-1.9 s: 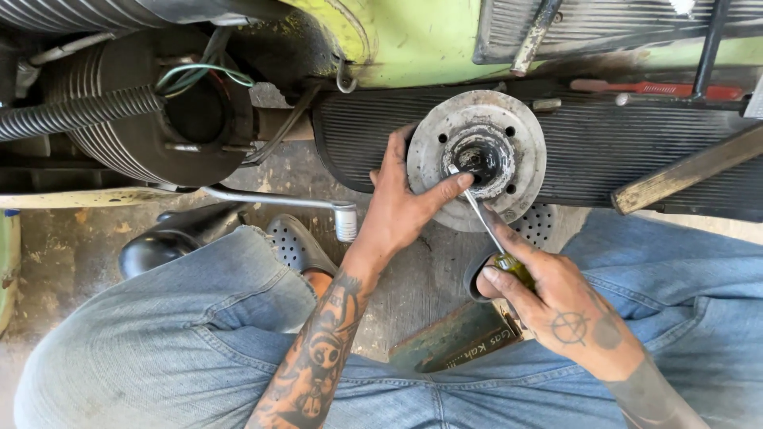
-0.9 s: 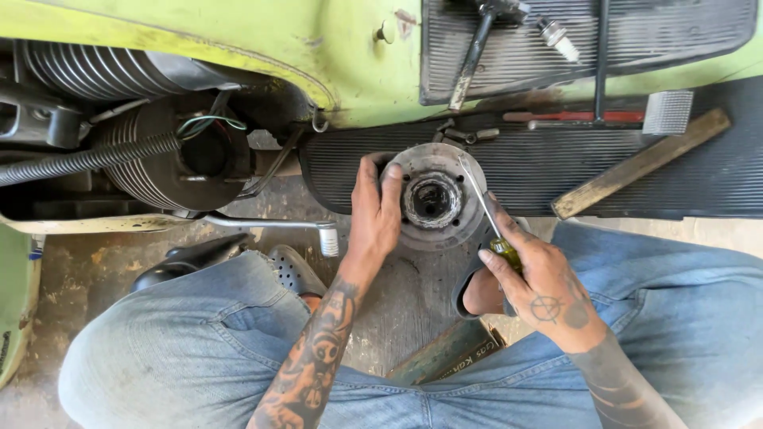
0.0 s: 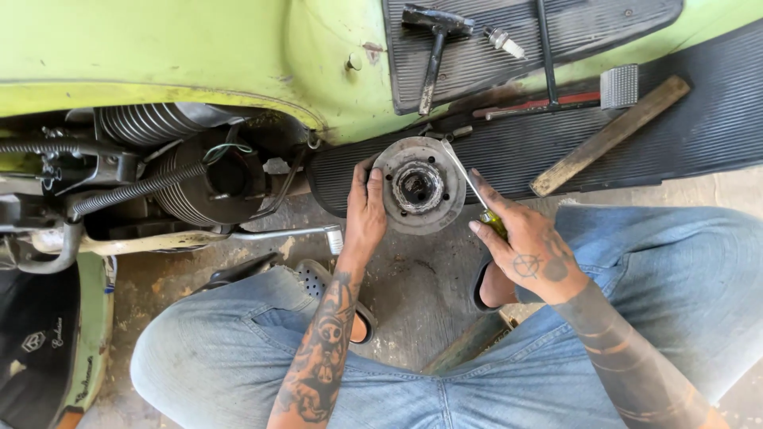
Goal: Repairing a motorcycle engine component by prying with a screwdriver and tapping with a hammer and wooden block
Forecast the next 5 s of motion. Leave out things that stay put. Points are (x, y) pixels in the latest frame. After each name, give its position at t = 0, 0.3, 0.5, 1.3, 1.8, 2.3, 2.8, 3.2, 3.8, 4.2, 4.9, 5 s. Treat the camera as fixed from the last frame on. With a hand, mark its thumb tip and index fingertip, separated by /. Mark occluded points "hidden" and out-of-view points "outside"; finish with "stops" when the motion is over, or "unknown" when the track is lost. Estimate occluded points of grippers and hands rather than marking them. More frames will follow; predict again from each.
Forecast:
round finned metal cylinder head: (417, 186) (420, 179) (423, 182) (412, 185) (403, 191) (405, 196) (384, 187) (385, 183) (385, 180) (383, 188) stops
screwdriver with yellow and black handle: (488, 214) (492, 206) (489, 204) (468, 197) (460, 196) (463, 211) (451, 239) (438, 239) (434, 236) (436, 241) (448, 243) (448, 239)
left hand: (377, 171)/(382, 156) (406, 181)/(392, 165) (412, 193)/(367, 173) (407, 197)/(361, 194) (402, 217)/(345, 196) (405, 198)/(368, 158) (384, 186)/(349, 144) (411, 198)/(348, 146) (411, 194)/(354, 144) (408, 197)/(353, 151) (370, 197)/(341, 148) (369, 197)/(352, 161)
right hand: (478, 225)/(475, 177) (481, 219)/(482, 166) (481, 219)/(483, 170) (449, 207)/(463, 175) (439, 208)/(457, 172) (450, 219)/(452, 184) (442, 255)/(447, 217) (434, 254)/(429, 212) (429, 254)/(428, 206) (429, 257)/(432, 213) (438, 256)/(446, 222) (439, 250)/(443, 219)

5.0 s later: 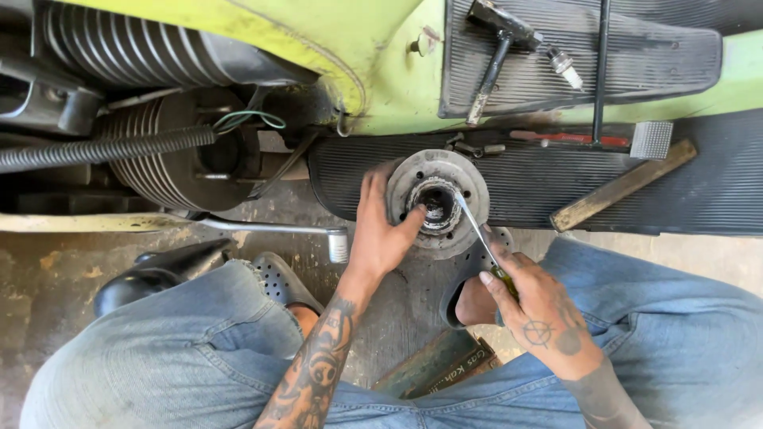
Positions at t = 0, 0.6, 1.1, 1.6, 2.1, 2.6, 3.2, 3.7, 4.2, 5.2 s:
round finned metal cylinder head: (436, 204) (455, 215) (456, 212) (454, 208) (456, 207) (455, 208) (460, 216) (447, 269) (439, 298) outside
screwdriver with yellow and black handle: (497, 268) (511, 234) (502, 206) (482, 201) (476, 206) (500, 190) (577, 229) (570, 343) (610, 371) (516, 327)
left hand: (418, 211)/(400, 167) (430, 221)/(403, 191) (427, 222)/(402, 197) (434, 219)/(397, 194) (441, 225)/(397, 200) (442, 227)/(397, 202) (467, 236)/(408, 190) (460, 283)/(402, 233) (414, 331)/(368, 260) outside/(195, 349)
right hand: (489, 279)/(490, 244) (489, 260)/(485, 226) (498, 256)/(483, 214) (471, 265)/(478, 213) (479, 261)/(459, 224) (503, 243)/(491, 204) (521, 231)/(539, 203) (486, 266)/(494, 252) (530, 249)/(514, 235) (491, 234)/(480, 215)

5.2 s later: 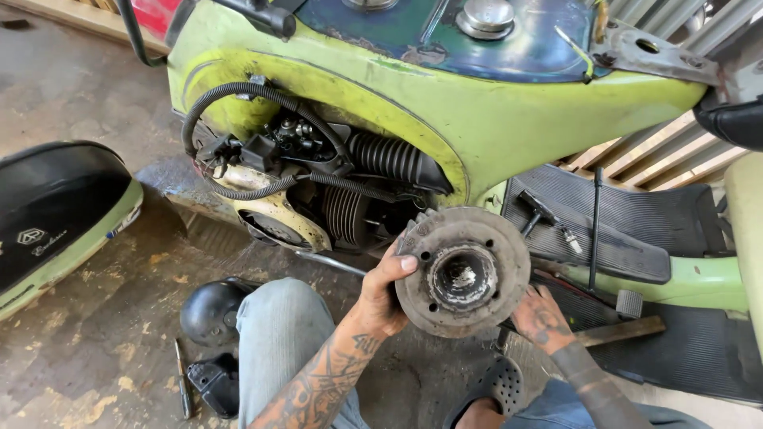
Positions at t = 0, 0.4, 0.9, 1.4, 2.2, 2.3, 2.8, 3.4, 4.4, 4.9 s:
round finned metal cylinder head: (460, 272) (452, 257) (451, 258) (450, 264) (452, 283) (448, 284) (449, 286) (452, 290) (457, 295) (459, 302)
screwdriver with yellow and black handle: (532, 283) (530, 265) stops
wooden block-like wire brush: (614, 331) (614, 331) (608, 331) (617, 322) (505, 302) (498, 308) (500, 306) (496, 310) (484, 325) (496, 314)
left hand: (409, 264)/(436, 227) (395, 238)/(428, 229) (396, 242)/(429, 232) (394, 233)/(430, 228) (429, 246)/(423, 252) (430, 244)/(420, 250) (439, 251)/(424, 255) (440, 256)/(429, 261) (447, 258)/(432, 260) (450, 268)/(434, 270)
right hand: (507, 300)/(502, 289) (537, 306)/(535, 282) (604, 340)/(593, 311) (620, 352)/(617, 313) (478, 297)/(502, 292) (475, 308)/(496, 297) (483, 296)/(500, 294) (478, 295)/(495, 295) (467, 314)/(485, 310) (482, 299)/(505, 303)

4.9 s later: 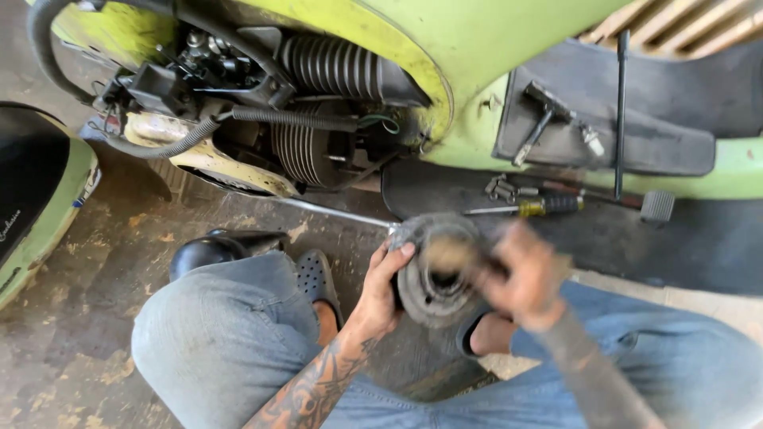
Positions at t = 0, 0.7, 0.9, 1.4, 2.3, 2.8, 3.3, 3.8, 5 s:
round finned metal cylinder head: (436, 269) (427, 267) (421, 260) (408, 232) (398, 232) (397, 230) (391, 216) (399, 230) (394, 227)
wooden block-like wire brush: (489, 262) (477, 290) (489, 272) (463, 276) (464, 266) (461, 303) (444, 269) (458, 252) (453, 269)
left hand: (416, 235)/(405, 227) (393, 235)/(405, 226) (403, 230)/(387, 216) (427, 272)/(399, 238) (413, 262)/(386, 236) (407, 264)/(388, 234) (408, 247)/(382, 216) (406, 231)/(368, 199) (409, 241)/(371, 201)
right hand: (464, 263)/(495, 262) (465, 279)/(491, 271) (463, 275)/(490, 267) (455, 269)/(458, 271) (449, 275)/(452, 259) (453, 270)/(437, 272) (442, 268)/(438, 263) (451, 261)/(450, 249) (441, 269)/(441, 257)

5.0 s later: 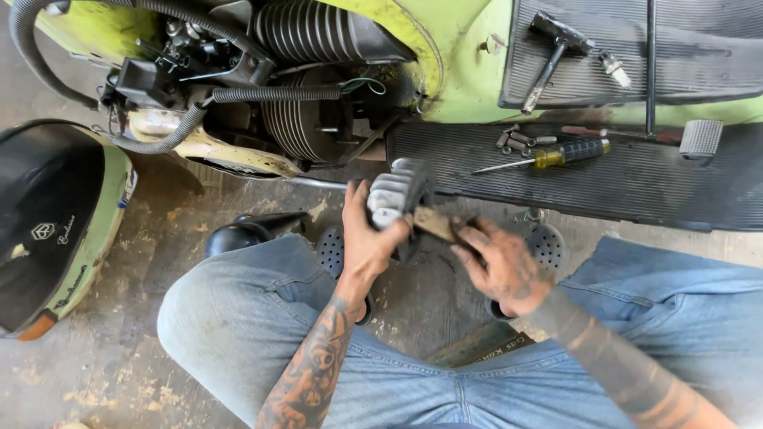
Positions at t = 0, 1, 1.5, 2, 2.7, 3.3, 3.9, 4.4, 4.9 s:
round finned metal cylinder head: (399, 205) (428, 249) (412, 231) (415, 231) (407, 226) (409, 224) (422, 236) (442, 253) (440, 249)
wooden block-like wire brush: (467, 243) (631, 168) (533, 220) (554, 193) (494, 278) (490, 281) (533, 225) (520, 235) (498, 258)
left hand: (414, 218)/(374, 179) (374, 279)/(390, 196) (387, 237)/(364, 190) (382, 240)/(362, 193) (355, 238)/(374, 193) (351, 228)/(382, 200) (377, 227)/(386, 199) (390, 217)/(423, 215) (414, 242)/(404, 202)
right hand: (455, 244)/(454, 231) (644, 174)/(655, 146) (514, 230)/(526, 207) (527, 195)/(553, 184) (475, 266)/(481, 257) (462, 279)/(474, 254) (504, 238)/(517, 208) (492, 240)/(510, 227) (485, 271)/(493, 249)

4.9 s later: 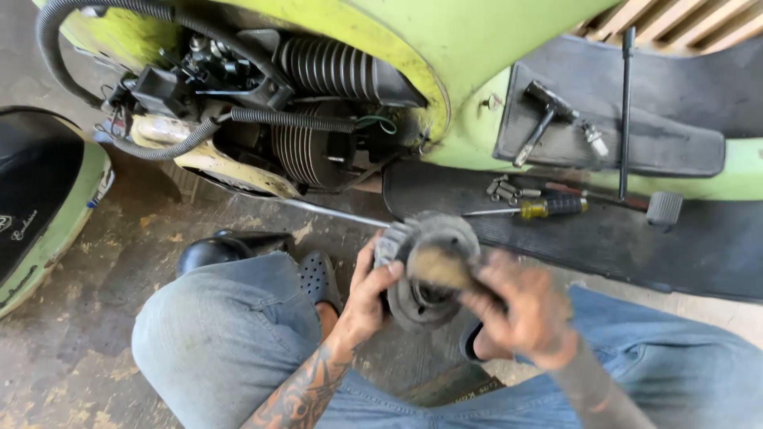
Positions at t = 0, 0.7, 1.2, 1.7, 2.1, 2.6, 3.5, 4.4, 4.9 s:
round finned metal cylinder head: (428, 271) (435, 287) (437, 278) (430, 268) (420, 258) (411, 247) (430, 273) (409, 268) (411, 275)
wooden block-like wire brush: (479, 284) (524, 273) (518, 274) (467, 294) (475, 295) (464, 300) (465, 298) (653, 207) (656, 205)
left hand: (405, 261)/(396, 225) (420, 282)/(410, 234) (420, 251)/(410, 224) (380, 260)/(396, 227) (377, 253)/(395, 221) (366, 238)/(373, 212) (383, 254)/(412, 237) (339, 251)/(383, 238) (332, 249)/(380, 237)
right hand: (467, 295)/(475, 275) (506, 286)/(509, 259) (499, 283)/(505, 260) (453, 311)/(462, 277) (451, 291)/(465, 266) (446, 304)/(453, 290) (444, 302)/(449, 286) (638, 219)/(666, 198) (663, 214)/(680, 184)

